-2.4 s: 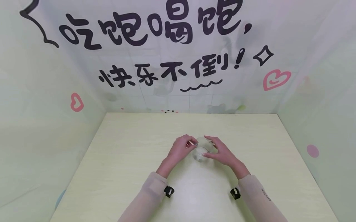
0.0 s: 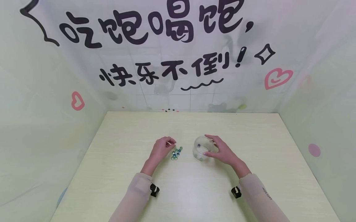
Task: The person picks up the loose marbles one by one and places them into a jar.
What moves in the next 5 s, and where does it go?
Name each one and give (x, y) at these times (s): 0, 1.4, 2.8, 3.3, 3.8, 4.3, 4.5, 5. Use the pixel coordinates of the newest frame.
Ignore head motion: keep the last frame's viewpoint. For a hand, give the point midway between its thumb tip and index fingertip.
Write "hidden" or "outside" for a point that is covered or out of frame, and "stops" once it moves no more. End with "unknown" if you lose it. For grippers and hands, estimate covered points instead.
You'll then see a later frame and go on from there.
yellow glass marble: (175, 148) (175, 147) (175, 145) (176, 144) (179, 143) (182, 142) (184, 142) (189, 143)
left hand: (171, 144) (170, 147) (170, 146) (171, 144) (174, 143) (177, 143) (179, 143) (184, 143)

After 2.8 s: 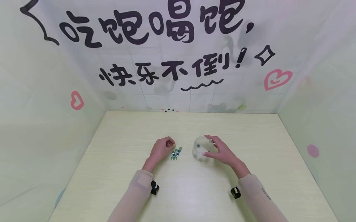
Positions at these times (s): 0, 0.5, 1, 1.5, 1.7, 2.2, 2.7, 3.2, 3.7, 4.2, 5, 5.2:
yellow glass marble: (175, 146) (176, 144) (179, 143) (182, 143) (184, 143) (189, 143) (194, 144) (197, 145) (205, 146) stops
left hand: (169, 146) (171, 144) (174, 143) (177, 143) (179, 143) (184, 143) (189, 143) (192, 144) (185, 143) (176, 144) (169, 149) (168, 150)

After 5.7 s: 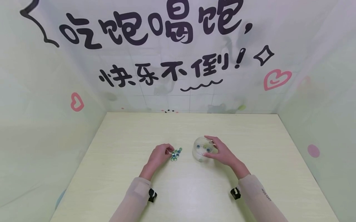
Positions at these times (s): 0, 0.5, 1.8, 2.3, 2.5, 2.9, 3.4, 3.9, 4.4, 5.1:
green glass marble: (173, 154) (173, 154) (175, 150) (178, 148) (179, 147) (183, 146) (189, 144) (194, 144) (196, 145) hidden
left hand: (167, 153) (168, 153) (170, 149) (173, 148) (174, 147) (178, 147) (184, 145) (188, 144) (190, 144) (186, 143)

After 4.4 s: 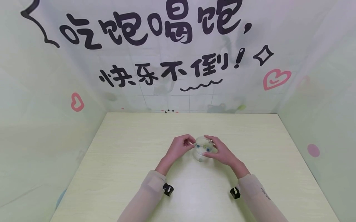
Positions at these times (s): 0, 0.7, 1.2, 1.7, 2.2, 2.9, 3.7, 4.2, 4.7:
left hand: (190, 144) (185, 143) (181, 144) (176, 145) (174, 147) (172, 148) stops

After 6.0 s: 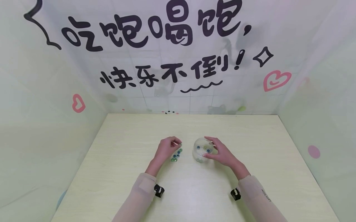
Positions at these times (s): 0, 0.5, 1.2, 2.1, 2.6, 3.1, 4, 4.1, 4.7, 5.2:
pale green glass marble: (180, 145) (183, 144) (188, 143) (195, 145) hidden hidden hidden hidden hidden hidden
left hand: (176, 144) (179, 143) (184, 143) (190, 144) (192, 145) (184, 145) (173, 149) (173, 150) (169, 155) (168, 158)

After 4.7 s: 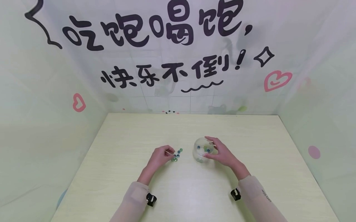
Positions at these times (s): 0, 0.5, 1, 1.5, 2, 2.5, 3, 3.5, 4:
green glass marble: (172, 160) (172, 160) (172, 160) (172, 159) (172, 158) (174, 155) (178, 151) (187, 147) (196, 146)
left hand: (170, 155) (168, 158) (168, 159) (167, 160) (167, 159) (168, 155) (172, 150) (182, 147) (191, 146)

